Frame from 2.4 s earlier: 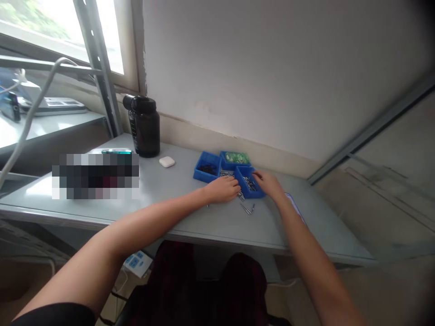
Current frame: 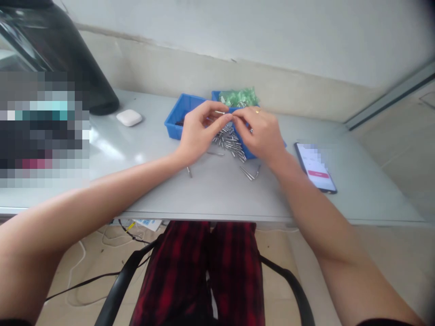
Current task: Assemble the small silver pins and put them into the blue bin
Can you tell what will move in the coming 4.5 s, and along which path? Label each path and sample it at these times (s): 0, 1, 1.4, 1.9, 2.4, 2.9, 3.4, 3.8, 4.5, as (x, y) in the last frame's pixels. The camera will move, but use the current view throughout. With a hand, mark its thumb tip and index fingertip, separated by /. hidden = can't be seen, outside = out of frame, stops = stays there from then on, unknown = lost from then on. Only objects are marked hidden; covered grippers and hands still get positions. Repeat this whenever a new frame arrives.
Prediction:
small silver pins: (224, 113) (233, 113) (234, 111) (237, 111) (239, 117) (228, 114) (223, 105) (232, 113) (231, 104)
left hand: (228, 110)/(229, 111) (232, 116)/(232, 121) (231, 111)/(232, 115) (233, 115)/(231, 117) (237, 116)/(232, 121) (233, 113)/(230, 111) (229, 104)/(229, 105) (236, 118)/(233, 103) (230, 103)/(228, 107)
right hand: (233, 116)/(226, 119) (240, 111)/(231, 117) (240, 110)/(234, 120) (231, 120)/(228, 126) (230, 120)/(227, 116) (231, 120)/(225, 123) (230, 118)/(226, 119) (236, 117)/(221, 109) (241, 109)/(231, 112)

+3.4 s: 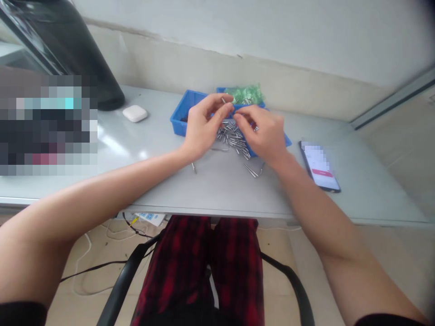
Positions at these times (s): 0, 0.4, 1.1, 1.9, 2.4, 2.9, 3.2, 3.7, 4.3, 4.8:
small silver pins: (227, 104) (236, 112) (235, 103) (233, 103) (240, 110) (234, 110) (242, 106) (264, 111) hidden hidden
left hand: (233, 103)/(233, 104) (239, 117)/(237, 102) (234, 103)/(231, 106) (236, 109)/(229, 115) (239, 111)/(229, 120) (234, 107)/(229, 115) (237, 116)/(240, 118) (230, 150)/(229, 153) (223, 146)/(230, 153) (229, 122)/(236, 127)
right hand: (235, 117)/(229, 118) (240, 116)/(225, 108) (246, 109)/(235, 111) (236, 117)/(231, 113) (242, 116)/(233, 97) (240, 113)/(229, 118) (249, 106)/(243, 117) (257, 107)/(260, 115) (239, 120)/(238, 122) (238, 120)/(228, 119)

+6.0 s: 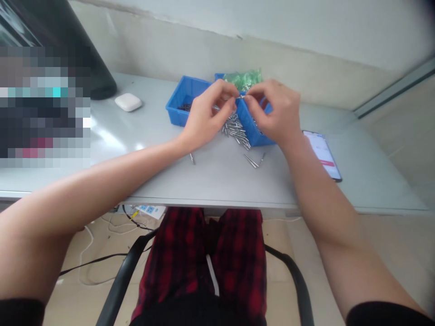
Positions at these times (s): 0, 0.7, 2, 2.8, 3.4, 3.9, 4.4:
small silver pins: (241, 97) (234, 90) (241, 95) (247, 100) hidden hidden hidden
left hand: (234, 101)/(237, 99) (239, 89)/(232, 102) (243, 93)/(233, 103) (237, 115)/(240, 107) (229, 139)/(229, 141) stops
right hand: (245, 98)/(241, 104) (235, 105)/(232, 111) (246, 97)/(238, 102) (253, 84)/(247, 101) (249, 96)/(260, 108) (233, 112)/(237, 120) (231, 117)/(237, 122)

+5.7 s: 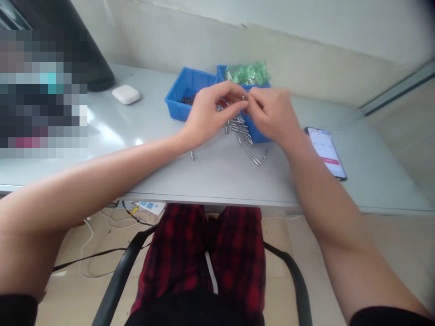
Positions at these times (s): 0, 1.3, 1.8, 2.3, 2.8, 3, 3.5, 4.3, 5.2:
small silver pins: (243, 98) (239, 90) (240, 98) (241, 97) (240, 90) (242, 88) (241, 83) (246, 93) (242, 89)
left hand: (244, 97)/(248, 100) (246, 89)/(239, 98) (239, 102)/(241, 106) (245, 103)/(241, 106) (238, 94)/(245, 93) (242, 90)/(242, 92) (244, 86)/(235, 92) (255, 96)/(239, 102) (248, 96)/(235, 105)
right hand: (235, 95)/(249, 114) (240, 93)/(257, 108) (237, 91)/(254, 107) (245, 89)/(249, 106) (250, 85)/(251, 104) (250, 87)/(249, 106) (246, 86)/(247, 101) (249, 82)/(251, 102) (244, 86)/(249, 106)

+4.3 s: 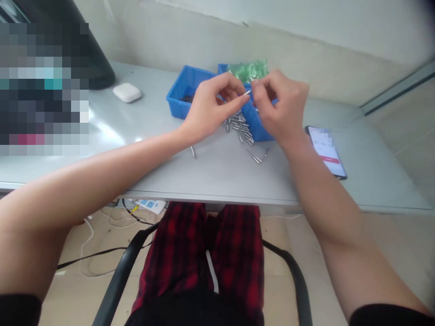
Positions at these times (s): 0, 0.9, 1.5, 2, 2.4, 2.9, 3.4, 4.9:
small silver pins: (247, 92) (242, 88) (247, 95) (244, 90) (241, 91) (242, 100) (241, 98) (244, 93)
left hand: (256, 95)/(239, 101) (248, 95)/(235, 105) (250, 103)/(236, 108) (242, 97)/(235, 102) (241, 98)/(235, 102) (245, 100)/(237, 108) (243, 97)/(239, 103) (244, 94)/(237, 101)
right hand: (249, 82)/(252, 102) (245, 86)/(249, 105) (242, 85)/(248, 95) (241, 84)/(250, 98) (246, 88)/(250, 112) (238, 91)/(250, 109) (240, 88)/(253, 110) (235, 99)/(256, 110)

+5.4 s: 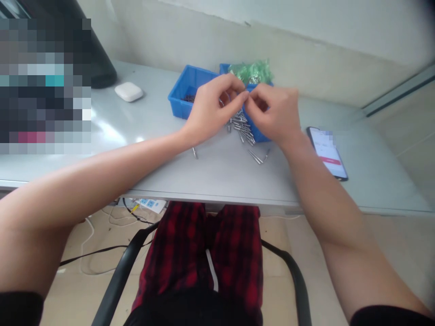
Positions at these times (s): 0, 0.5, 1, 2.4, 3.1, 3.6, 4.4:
left hand: (248, 91)/(238, 100) (240, 95)/(237, 101) (240, 95)/(238, 101) (239, 102)/(237, 107) (236, 107)/(234, 109) (236, 110)/(232, 109) (231, 112)/(231, 109)
right hand: (236, 95)/(253, 109) (240, 96)/(253, 109) (241, 98)/(255, 108) (237, 104)/(252, 113) (232, 108)/(247, 115) (232, 110)/(249, 118) (232, 113)/(247, 119)

